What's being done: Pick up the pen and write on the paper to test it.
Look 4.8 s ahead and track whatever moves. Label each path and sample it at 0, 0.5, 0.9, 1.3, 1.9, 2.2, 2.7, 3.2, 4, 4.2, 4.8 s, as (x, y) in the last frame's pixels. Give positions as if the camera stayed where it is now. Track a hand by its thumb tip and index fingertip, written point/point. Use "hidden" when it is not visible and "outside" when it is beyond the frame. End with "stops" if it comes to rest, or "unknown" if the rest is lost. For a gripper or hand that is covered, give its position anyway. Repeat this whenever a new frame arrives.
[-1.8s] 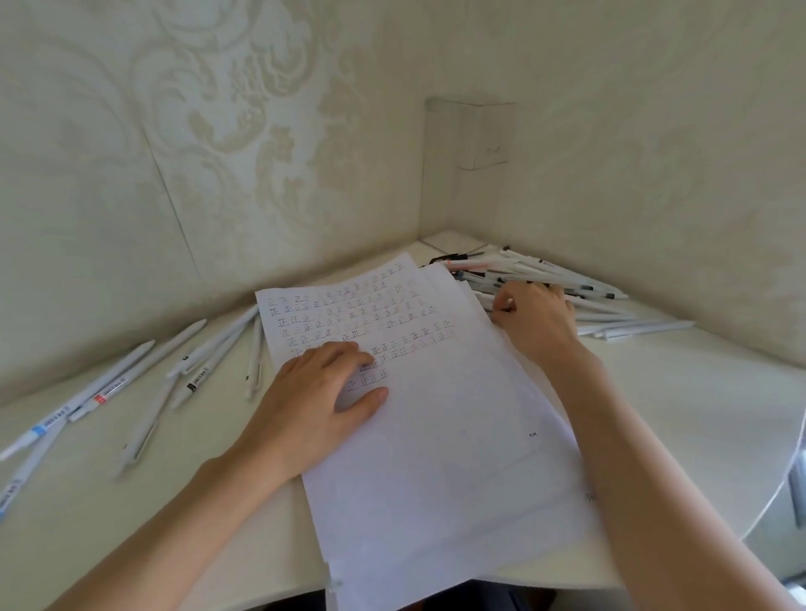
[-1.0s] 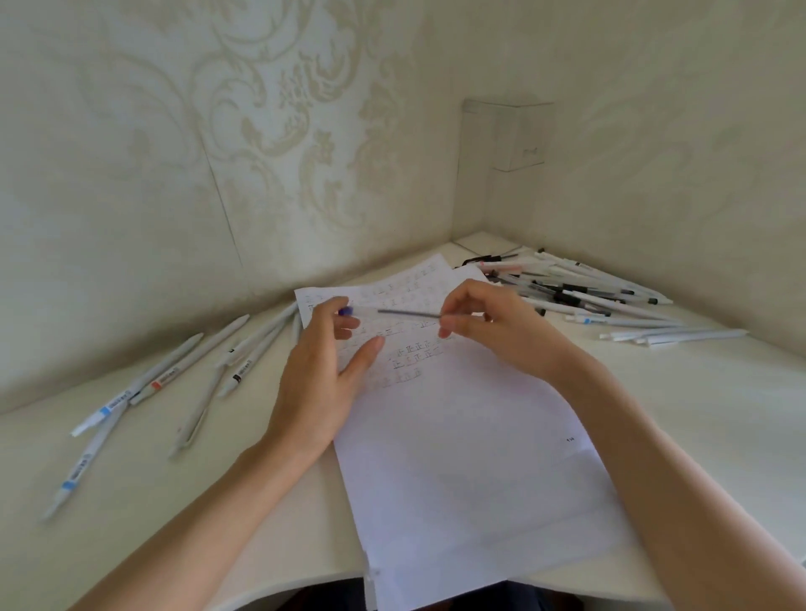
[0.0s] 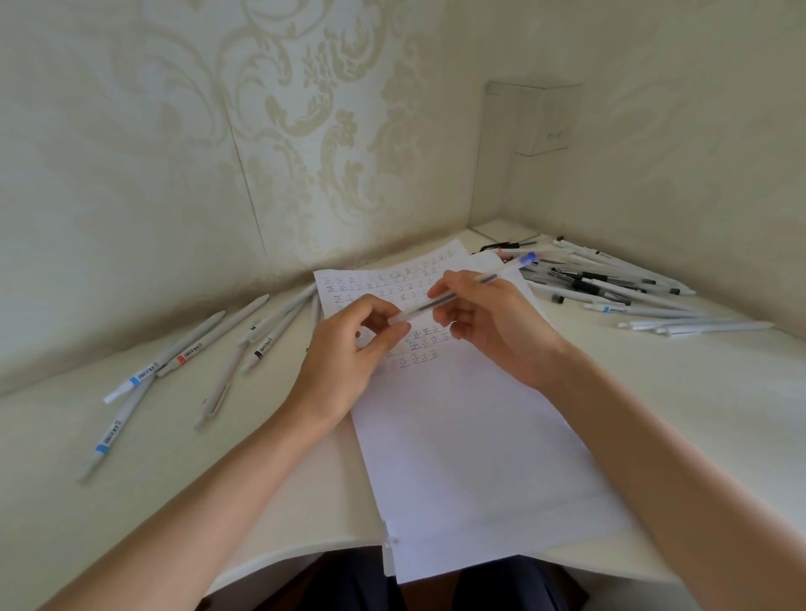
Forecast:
clear pen with blue end: (460, 291) (445, 311) (444, 310) (440, 309) (439, 309) (511, 278) (487, 297) (487, 297) (500, 292) (493, 291) (461, 303)
left hand: (407, 326)/(403, 323) (417, 335)/(414, 330) (426, 327)/(417, 340) (425, 325)/(423, 342) (429, 329)/(410, 327) (430, 361)/(399, 326) (427, 364)/(429, 329) (440, 373)/(432, 334) (377, 348)/(419, 311) (399, 338)/(386, 294) (410, 336)/(406, 328)
right hand: (442, 278)/(436, 296) (433, 302)/(438, 313) (431, 304)/(451, 318) (426, 297)/(448, 313) (425, 296)/(442, 312) (461, 269)/(468, 284) (456, 316)/(466, 321) (456, 316)/(469, 319) (457, 293)/(479, 314) (438, 283)/(457, 305) (425, 285)/(437, 314)

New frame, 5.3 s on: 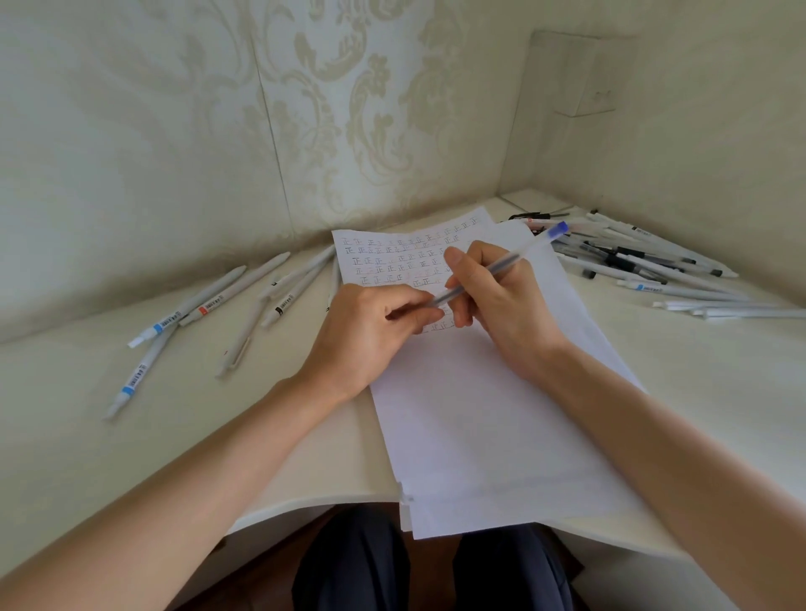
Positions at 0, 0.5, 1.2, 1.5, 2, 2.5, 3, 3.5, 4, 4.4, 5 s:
clear pen with blue end: (494, 268) (280, 248) (279, 270) stops
white click pen with blue label: (674, 291) (674, 291) (674, 291) (669, 273) (619, 260) (489, 266) (498, 254) (539, 247) (531, 252) (525, 254) (525, 256)
left hand: (437, 309)/(436, 307) (235, 254)/(239, 246) (455, 343)/(444, 297) (454, 341)/(443, 297) (456, 342)/(445, 296) (387, 291)/(382, 252) (420, 293)/(405, 272) (463, 342)/(434, 292) (451, 340)/(473, 331) stops
right hand: (448, 250)/(459, 285) (491, 223)/(485, 249) (583, 268)/(587, 257) (580, 265)/(597, 258) (607, 257)/(608, 244) (427, 285)/(491, 288) (436, 273)/(484, 264) (455, 257)/(478, 280) (474, 285)/(501, 286) stops

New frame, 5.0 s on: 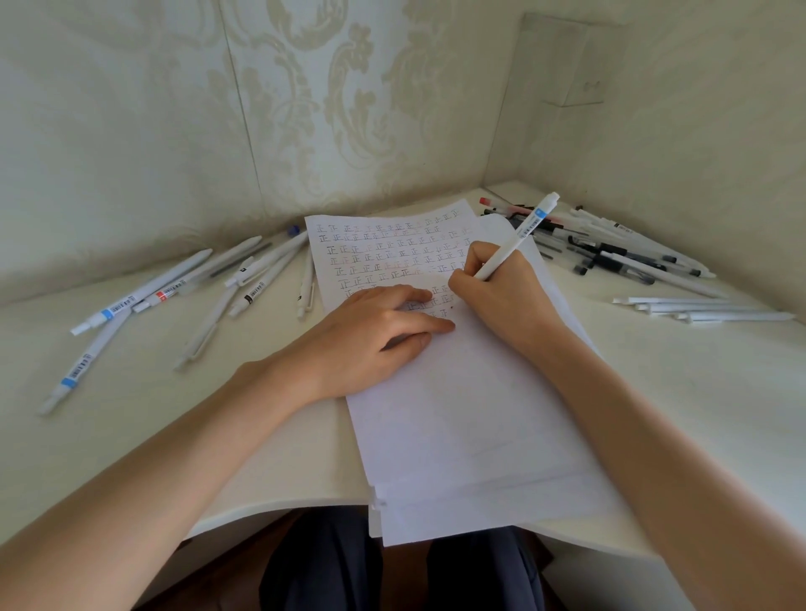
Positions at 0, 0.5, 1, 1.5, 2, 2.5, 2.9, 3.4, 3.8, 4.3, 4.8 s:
white click pen with blue label: (509, 247) (537, 237) (457, 272) (451, 275) outside outside hidden hidden hidden hidden hidden
white click pen with blue label: hidden hidden hidden hidden hidden hidden (705, 318) (697, 300) (546, 278) (547, 251) (514, 253)
left hand: (427, 335)/(455, 324) (418, 320)/(432, 317) (450, 322)/(437, 291) (468, 359)/(470, 295) outside outside/(798, 442) (636, 351)/(624, 325) (518, 330)/(519, 315) (435, 331)/(403, 282) (438, 329)/(418, 283) (437, 331)/(415, 284)
right hand: (456, 278)/(477, 281) (458, 239)/(489, 268) (465, 240)/(461, 217) (463, 240)/(456, 214) outside outside (725, 335)/(694, 301) (673, 281)/(668, 276) (446, 268)/(481, 298) (536, 213)/(517, 189) (453, 259)/(479, 272)

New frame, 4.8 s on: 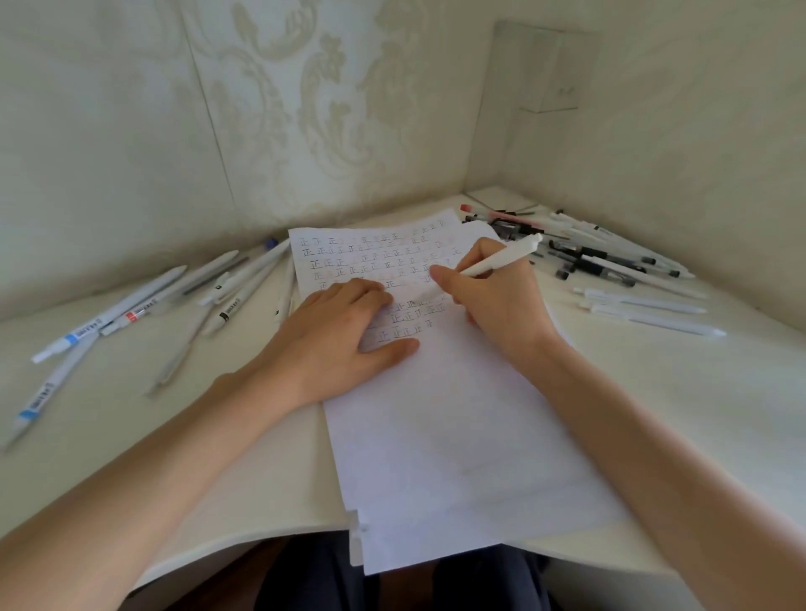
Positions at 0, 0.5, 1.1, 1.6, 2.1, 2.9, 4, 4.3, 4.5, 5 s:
white click pen with blue label: (494, 261) (501, 259) (492, 258) (493, 260) (513, 272) (433, 319) (248, 271) stops
white click pen with blue label: (657, 320) (657, 320) (657, 320) (657, 320) (657, 320) (657, 320) (667, 325) (658, 328) (619, 299) (562, 275)
left hand: (418, 344)/(397, 295) (417, 344)/(396, 295) (418, 349)/(408, 294) (416, 348)/(406, 300) (415, 347)/(406, 301) (447, 391)/(452, 339) (432, 354)/(430, 315) (433, 357)/(428, 320) (430, 352)/(424, 323) (422, 339)/(411, 322)
right hand: (433, 268)/(460, 281) (440, 288)/(474, 292) (446, 293)/(473, 292) (445, 293)/(470, 293) (440, 259)/(459, 273) (425, 272)/(419, 256) (590, 289)/(577, 274) (572, 287)/(571, 288) (543, 232)/(538, 239) (470, 248)/(480, 257)

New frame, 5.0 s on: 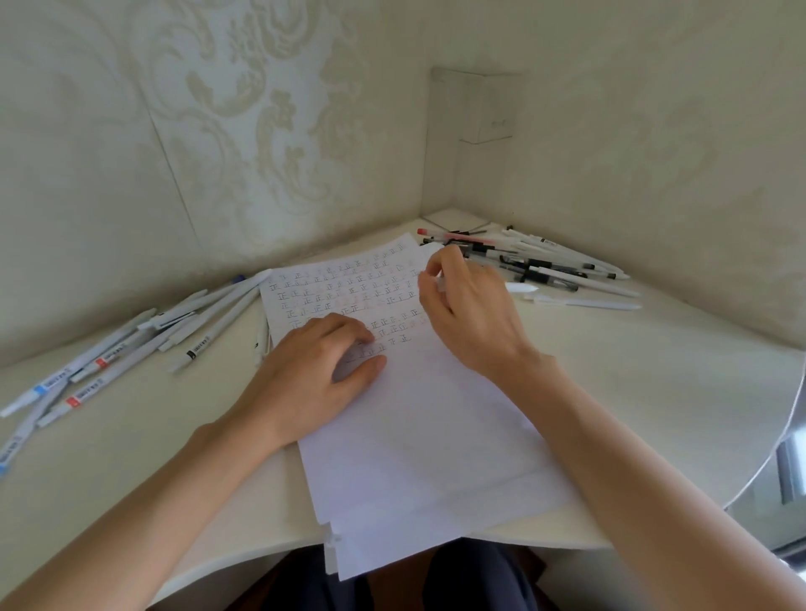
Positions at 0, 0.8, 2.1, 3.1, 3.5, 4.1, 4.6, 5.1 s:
white click pen with blue label: (508, 287) (463, 296) (467, 279) (428, 298) (391, 335) (235, 293) (219, 311) (219, 311)
white click pen with blue label: (583, 302) (583, 302) (583, 302) (583, 302) (583, 302) (583, 302) (605, 306) (543, 304)
left hand: (384, 357)/(376, 342) (390, 365)/(377, 339) (401, 395)/(417, 348) (353, 321)/(354, 317) (408, 402)/(414, 354) (234, 311)/(230, 308) (383, 367)/(372, 321) (384, 368)/(372, 323)
right hand: (420, 270)/(432, 277) (411, 291)/(416, 293) (421, 306)/(439, 309) (444, 270)/(434, 243) (391, 298)/(383, 277) (415, 277)/(408, 258) (542, 300)/(543, 292) (448, 250)/(462, 263)

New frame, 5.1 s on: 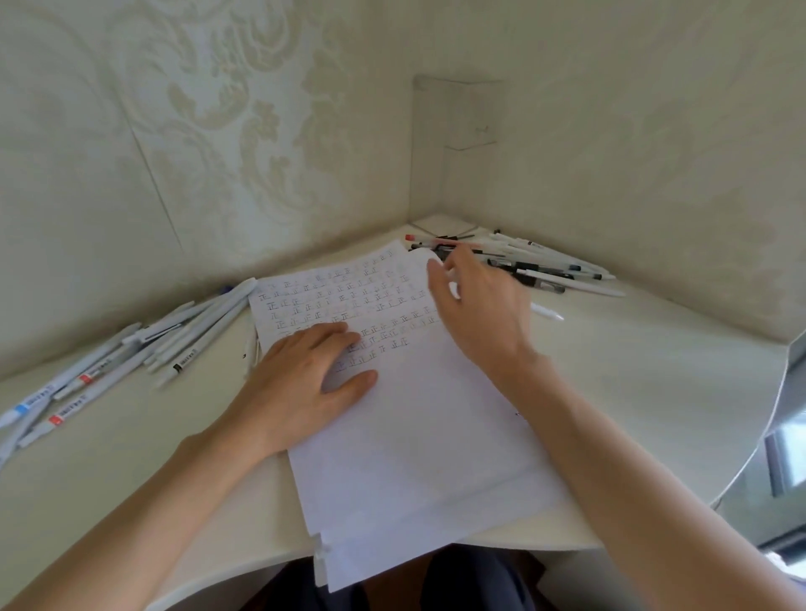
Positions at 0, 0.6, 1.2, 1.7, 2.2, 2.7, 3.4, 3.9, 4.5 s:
white click pen with blue label: (529, 306) (498, 276) (467, 264) (469, 276) (452, 284) (453, 283) (451, 286) (466, 287) (472, 276)
left hand: (372, 375)/(361, 330) (372, 376)/(365, 332) (399, 351)/(377, 311) (398, 349)/(384, 308) (401, 353)/(383, 308) (402, 352)/(383, 308) (401, 353)/(383, 309) (402, 352)/(383, 309) (400, 342)/(391, 312)
right hand: (434, 255)/(448, 268) (481, 249)/(444, 236) (433, 268)/(445, 279) (421, 309)/(446, 308) (413, 308)/(434, 314) (413, 312)/(434, 316) (412, 314)/(435, 317) (410, 302)/(433, 305) (418, 292)/(442, 306)

